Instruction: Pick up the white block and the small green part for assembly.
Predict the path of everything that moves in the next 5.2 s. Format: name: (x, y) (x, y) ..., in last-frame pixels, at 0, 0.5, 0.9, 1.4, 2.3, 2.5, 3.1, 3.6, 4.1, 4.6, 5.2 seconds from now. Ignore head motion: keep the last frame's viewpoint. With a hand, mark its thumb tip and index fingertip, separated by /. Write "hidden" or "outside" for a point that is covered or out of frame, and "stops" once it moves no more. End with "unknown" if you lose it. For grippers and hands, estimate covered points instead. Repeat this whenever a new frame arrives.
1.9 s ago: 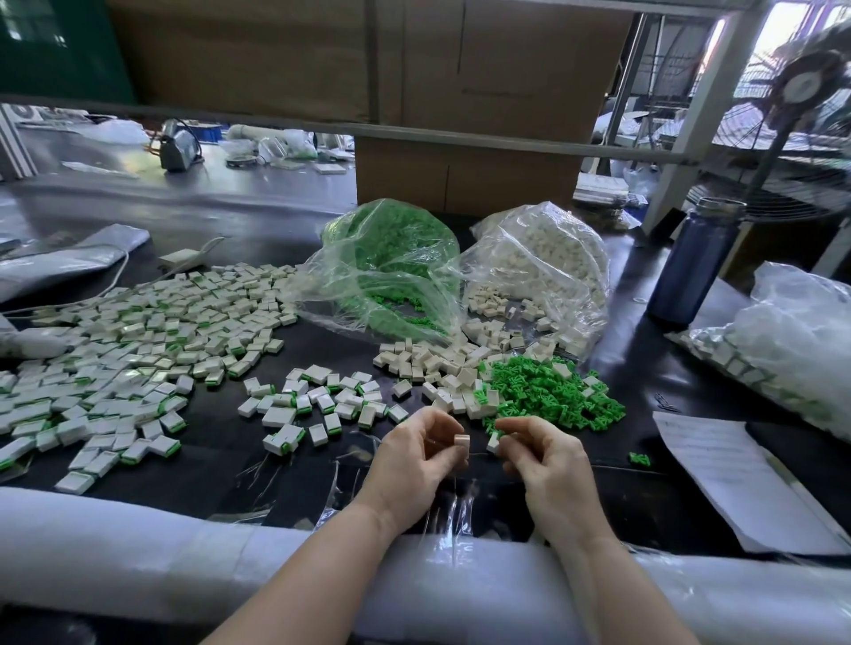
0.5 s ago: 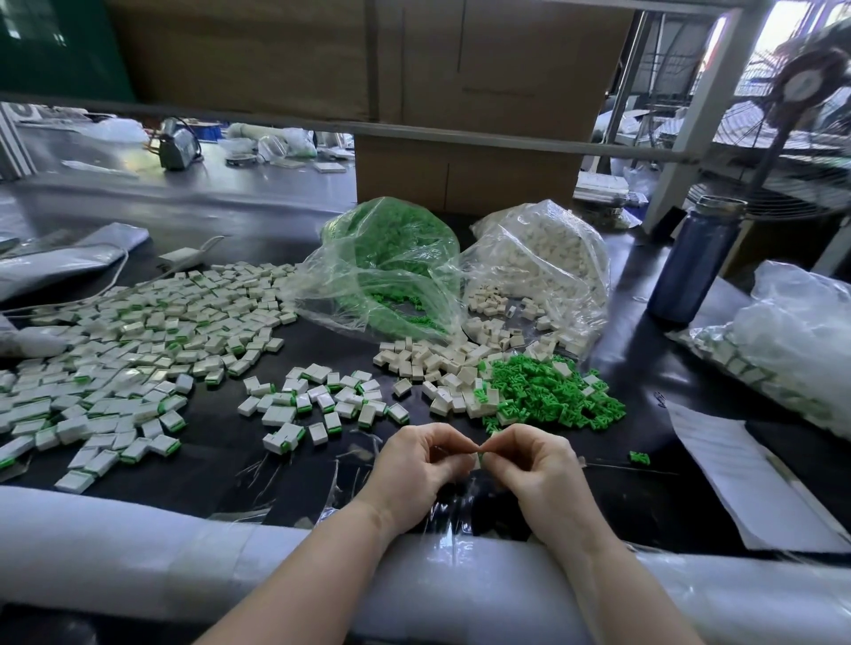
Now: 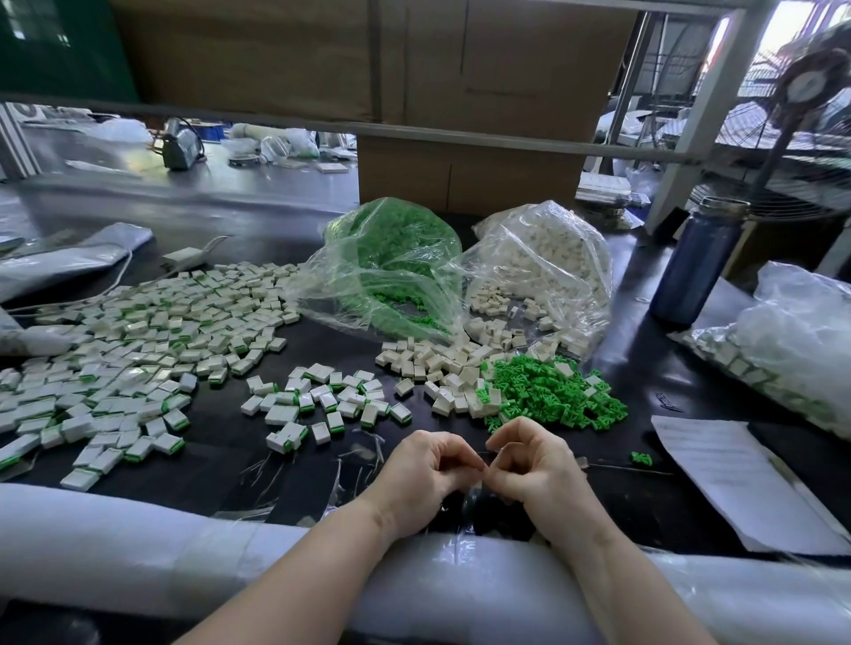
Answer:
left hand: (480, 472)/(488, 470) (483, 449)/(484, 445) (478, 451)/(482, 451) (478, 457)/(482, 456) (482, 456)/(485, 454) (479, 456)/(482, 455) (481, 445)/(485, 446) (480, 450)/(486, 445) (488, 452)/(491, 447) (476, 452)/(488, 448) (483, 472)/(497, 464)
right hand: (479, 476)/(487, 455) (485, 447)/(483, 447) (480, 454)/(482, 464) (482, 459)/(486, 470) (480, 462)/(484, 473) (481, 460)/(487, 471) (482, 447)/(484, 452) (482, 453)/(482, 460) (477, 451)/(484, 459) (478, 440)/(470, 441) (471, 455)/(463, 469)

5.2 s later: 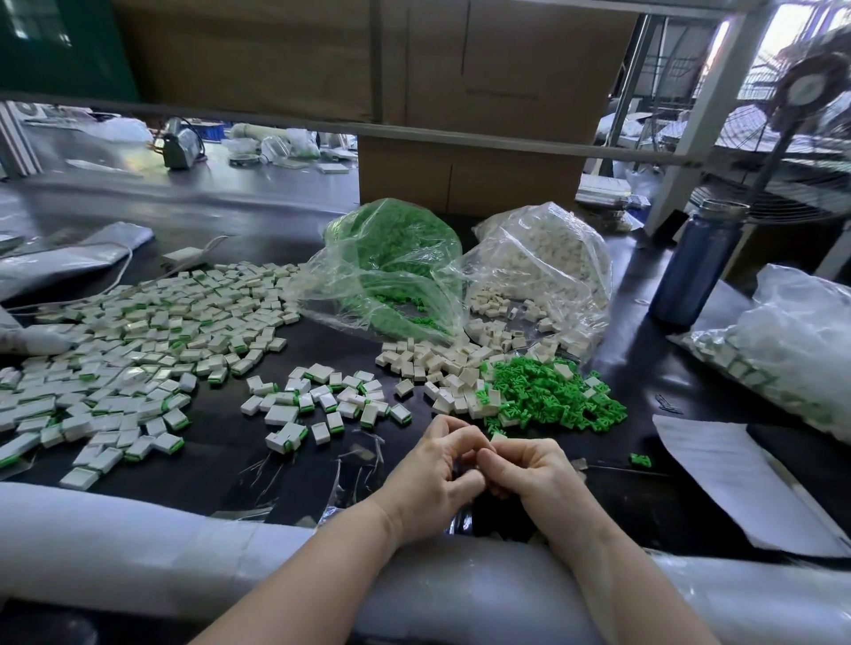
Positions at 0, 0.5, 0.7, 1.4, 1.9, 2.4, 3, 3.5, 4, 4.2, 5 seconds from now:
white plastic block: hidden hidden hidden hidden hidden hidden (473, 440) (474, 451) (479, 449) (482, 452) (484, 458)
small green part: hidden hidden hidden hidden hidden hidden (475, 438) (475, 446) (478, 446) (478, 450) (480, 456)
left hand: (482, 473)/(496, 464) (482, 477)/(493, 464) (482, 477)/(491, 465) (483, 480)/(493, 469) (483, 478)/(492, 469) (484, 479)/(492, 470) (475, 444)/(481, 439) (479, 453)/(477, 443) (485, 459)/(482, 443) (489, 465)/(481, 450) (494, 468)/(484, 459)
right hand: (471, 455)/(463, 469) (473, 457)/(468, 476) (473, 457)/(466, 474) (475, 457)/(465, 474) (471, 451)/(463, 471) (474, 460)/(466, 477) (481, 448)/(472, 438) (477, 456)/(478, 456) stops

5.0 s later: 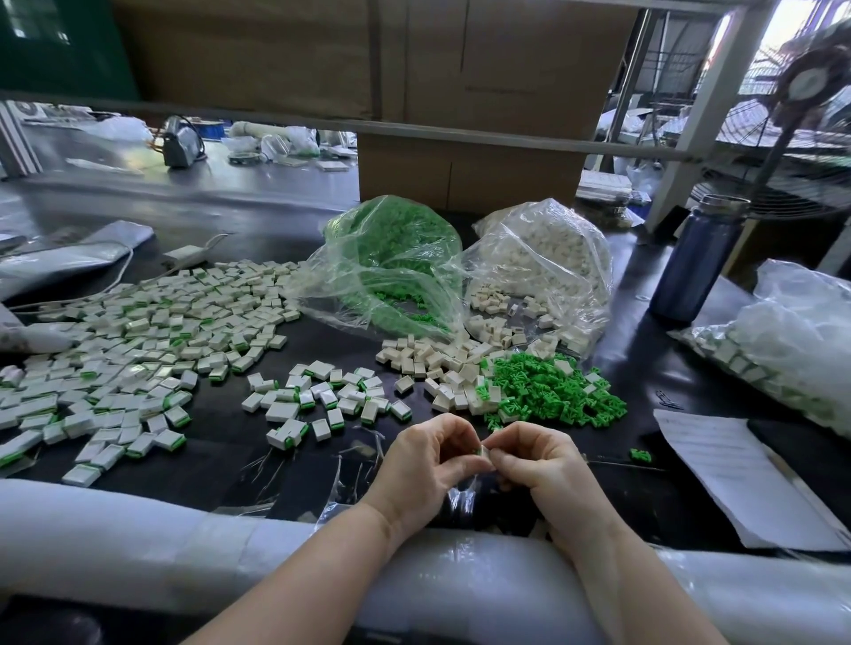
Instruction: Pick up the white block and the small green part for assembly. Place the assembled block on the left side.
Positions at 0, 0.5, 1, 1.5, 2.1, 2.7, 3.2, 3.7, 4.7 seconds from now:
white plastic block: (484, 453) (487, 453) (484, 451) (484, 446) hidden hidden (413, 417) stops
small green part: (480, 452) (481, 453) (477, 451) (476, 445) hidden hidden (409, 424) stops
white plastic block: (497, 436) (497, 436) (497, 436) (497, 436) (497, 436) (497, 436) (491, 455) (478, 463) (466, 438)
left hand: (493, 463)/(484, 455) (494, 466)/(482, 454) (475, 445)/(477, 448) (483, 445)/(477, 443) (415, 424)/(413, 393) (450, 430)/(445, 404) (502, 458)/(507, 425) (484, 459)/(484, 434) (471, 443)/(472, 429)
right hand: (482, 454)/(478, 454) (488, 449)/(484, 447) (486, 446)/(483, 444) (486, 444)/(484, 443) (532, 436)/(524, 406) (520, 434)/(499, 416) (528, 437)/(511, 428) (517, 434)/(513, 427) (496, 438)/(486, 421)

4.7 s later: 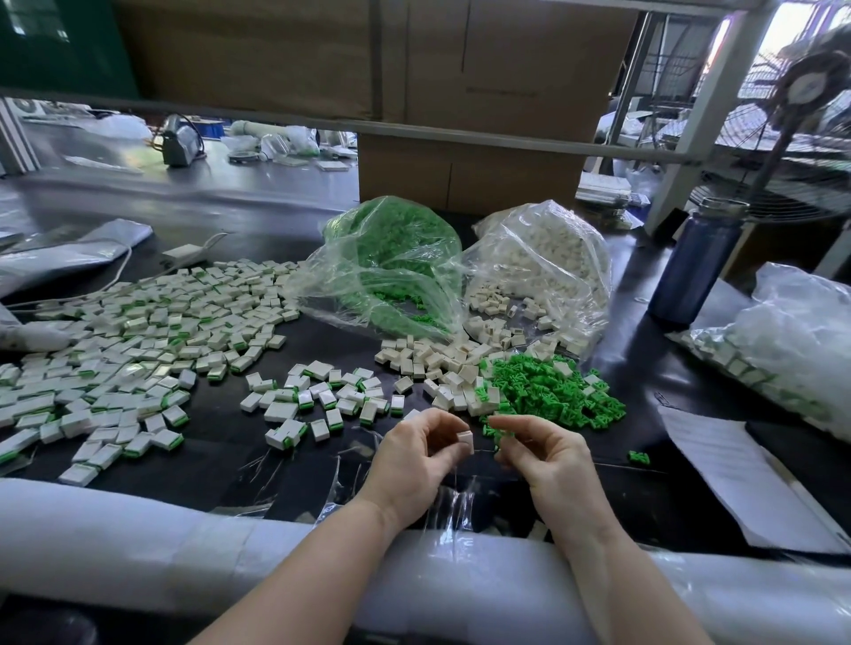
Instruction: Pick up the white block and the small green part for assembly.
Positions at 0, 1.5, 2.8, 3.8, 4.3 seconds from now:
white plastic block: (465, 439) (476, 454) (478, 468) (475, 447) (475, 457)
small green part: (499, 440) (487, 448) (483, 464) (486, 444) (481, 456)
left hand: (470, 444)/(471, 430) (480, 454)/(479, 445) (481, 466)/(488, 467) (479, 448)/(483, 442) (478, 450)/(484, 454)
right hand: (496, 439)/(486, 422) (485, 448)/(488, 444) (478, 473)/(485, 457) (487, 444)/(484, 443) (483, 451)/(484, 465)

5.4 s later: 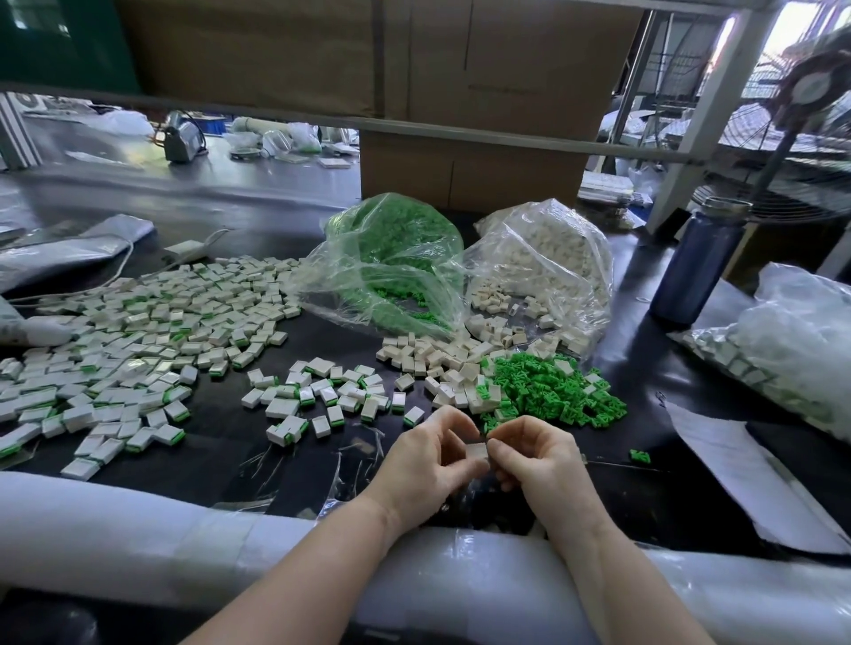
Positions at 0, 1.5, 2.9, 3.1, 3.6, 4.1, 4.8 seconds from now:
left hand: (487, 455)/(483, 439) (481, 450)/(490, 446) (486, 465)/(497, 458) stops
right hand: (485, 444)/(485, 446) (472, 453)/(483, 458) (472, 447)/(462, 463) stops

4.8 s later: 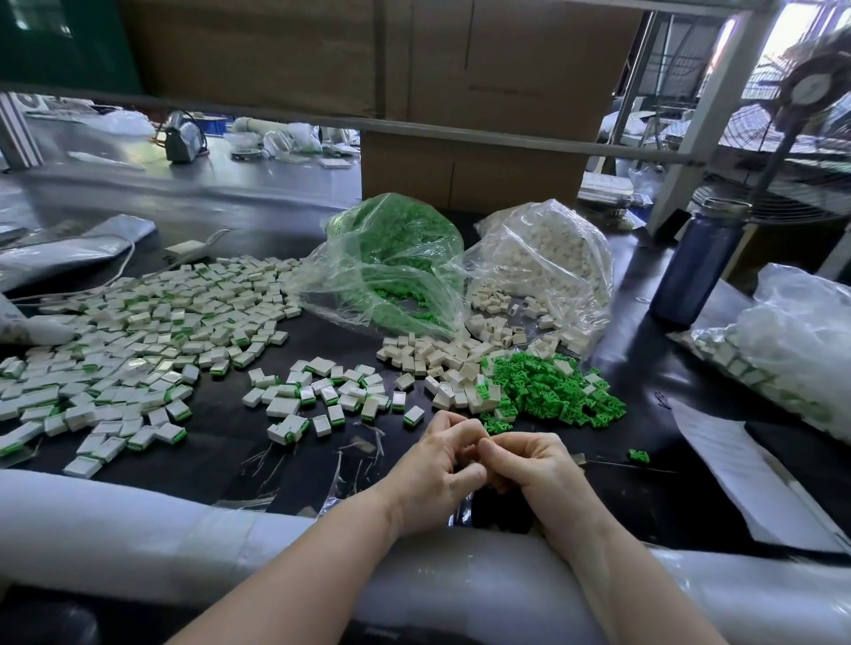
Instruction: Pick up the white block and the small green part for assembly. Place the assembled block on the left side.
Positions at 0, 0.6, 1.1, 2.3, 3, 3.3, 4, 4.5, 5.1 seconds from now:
white plastic block: hidden hidden hidden (477, 444) (433, 421) (424, 420) (404, 417) (391, 415) (391, 415)
small green part: hidden hidden hidden (477, 441) (439, 421) (431, 420) (413, 417) (401, 416) (401, 416)
left hand: (484, 465)/(493, 460) (490, 470)/(494, 462) (486, 467)/(493, 461) (482, 445)/(485, 438) (432, 417)/(447, 401) (437, 427)/(421, 398) (463, 433)/(439, 382) (471, 441)/(452, 401) (487, 448)/(478, 404)
right hand: (471, 445)/(460, 462) (472, 446)/(468, 469) (471, 447)/(460, 465) (478, 445)/(480, 445) (518, 429)/(517, 430) (517, 434)/(516, 413) (483, 424)/(494, 374) (499, 434)/(488, 422) (518, 431)/(504, 425)

